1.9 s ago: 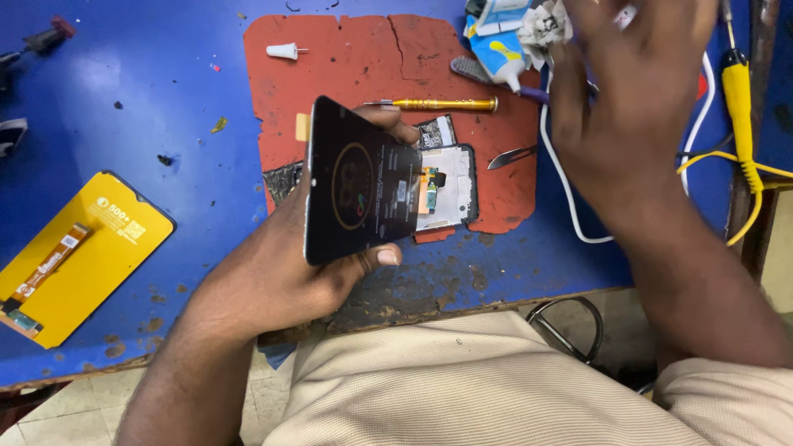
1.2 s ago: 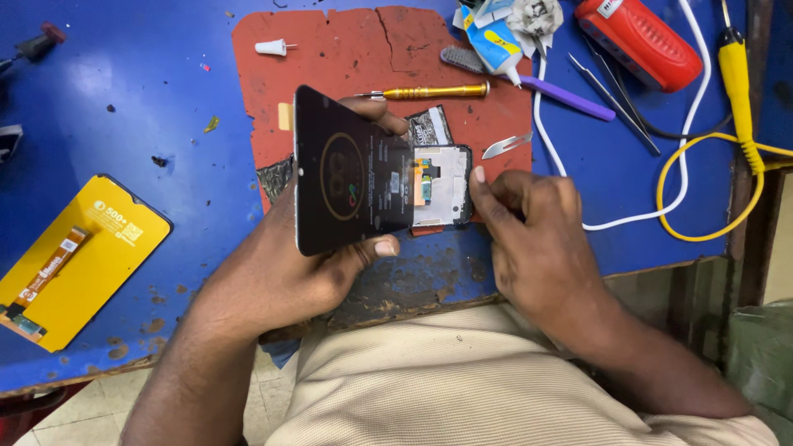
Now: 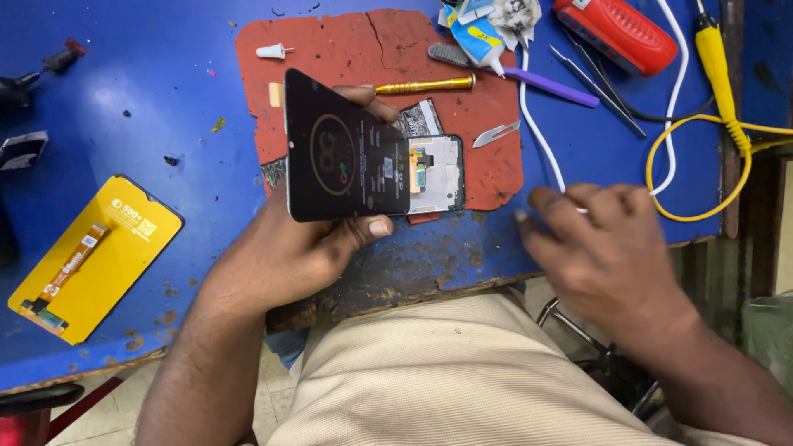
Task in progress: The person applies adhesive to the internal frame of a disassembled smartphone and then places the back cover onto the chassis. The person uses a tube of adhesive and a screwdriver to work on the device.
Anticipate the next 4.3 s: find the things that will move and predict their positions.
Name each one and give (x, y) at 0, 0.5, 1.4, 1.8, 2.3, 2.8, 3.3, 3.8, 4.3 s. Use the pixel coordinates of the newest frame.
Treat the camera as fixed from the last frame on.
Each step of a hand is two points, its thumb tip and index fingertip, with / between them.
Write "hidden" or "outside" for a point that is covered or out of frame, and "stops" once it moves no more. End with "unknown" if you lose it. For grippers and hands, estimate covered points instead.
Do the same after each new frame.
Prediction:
black replacement phone screen with grey back: (347, 154) (397, 178) (591, 136) (574, 152) (565, 173) (565, 175) (559, 177) stops
left hand: (401, 224)/(376, 101) (430, 238)/(410, 94) (438, 126)/(444, 76) (423, 160)/(425, 139) (418, 158)/(419, 148) (417, 160)/(417, 149) (418, 153)/(415, 144) stops
right hand: (548, 235)/(519, 206) (425, 235)/(459, 156) (496, 207)/(551, 58) (475, 213)/(528, 68) (467, 220)/(518, 92) (469, 222)/(520, 98) (465, 216)/(517, 99) stops

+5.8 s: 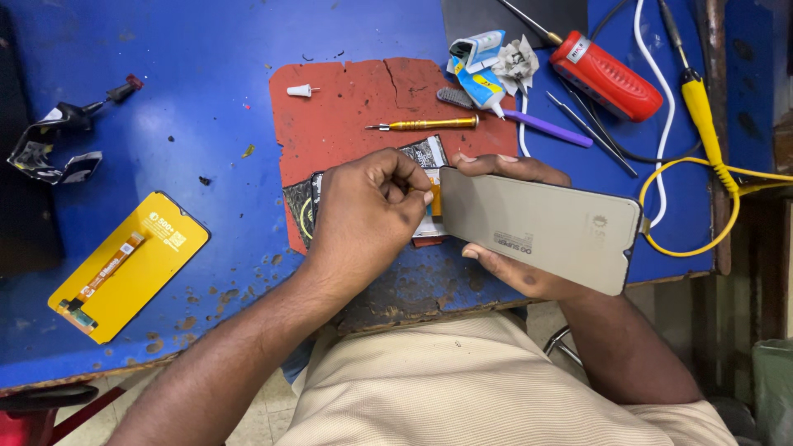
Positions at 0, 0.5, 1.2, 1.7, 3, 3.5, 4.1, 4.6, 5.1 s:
black replacement phone screen with grey back: (539, 223) (544, 221) (540, 217) (522, 224) (432, 217) (400, 206) (397, 214) (391, 221) (390, 225)
open smartphone chassis: (387, 204) (387, 204) (387, 204) (387, 204) (387, 204) (387, 204) (391, 222) (391, 228) (391, 231)
small blue film strip: hidden (431, 196) (375, 153) (329, 118) (256, 107) stops
left hand: (421, 194)/(422, 189) (427, 195)/(423, 183) (408, 202)/(417, 196) (316, 105)/(324, 101) (417, 277)/(432, 160) (359, 260)/(353, 159) (353, 265)/(347, 171) (356, 273)/(348, 185) (356, 278)/(349, 202)
right hand: (466, 248)/(504, 163) (465, 245)/(511, 159) (465, 246)/(507, 148) (459, 252)/(510, 134) (451, 255)/(479, 147) (459, 248)/(481, 151) (463, 247)/(473, 150) (460, 247)/(467, 157) (458, 247)/(464, 168)

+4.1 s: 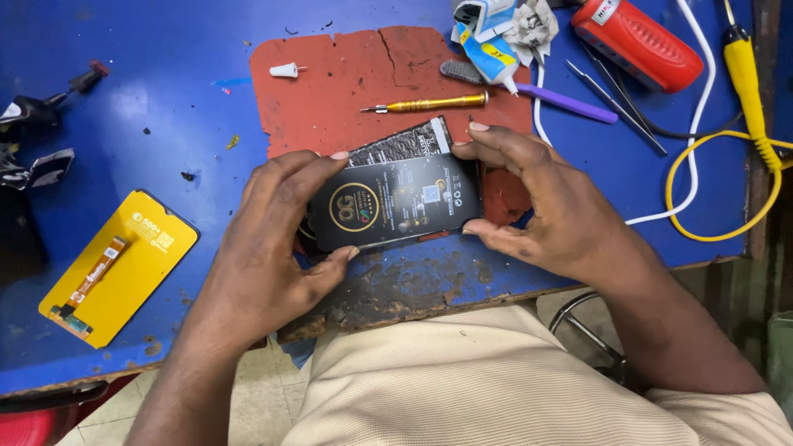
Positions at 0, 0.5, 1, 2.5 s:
black replacement phone screen with grey back: (394, 201) (388, 209) (387, 214) (374, 217)
open smartphone chassis: (389, 208) (381, 216) (383, 219) (360, 225)
left hand: (348, 256)/(336, 156) (351, 265)/(337, 172) (352, 270)/(339, 191) (340, 249)/(250, 154)
right hand: (468, 234)/(479, 128) (464, 235)/(472, 136) (463, 234)/(469, 148) (459, 233)/(446, 200)

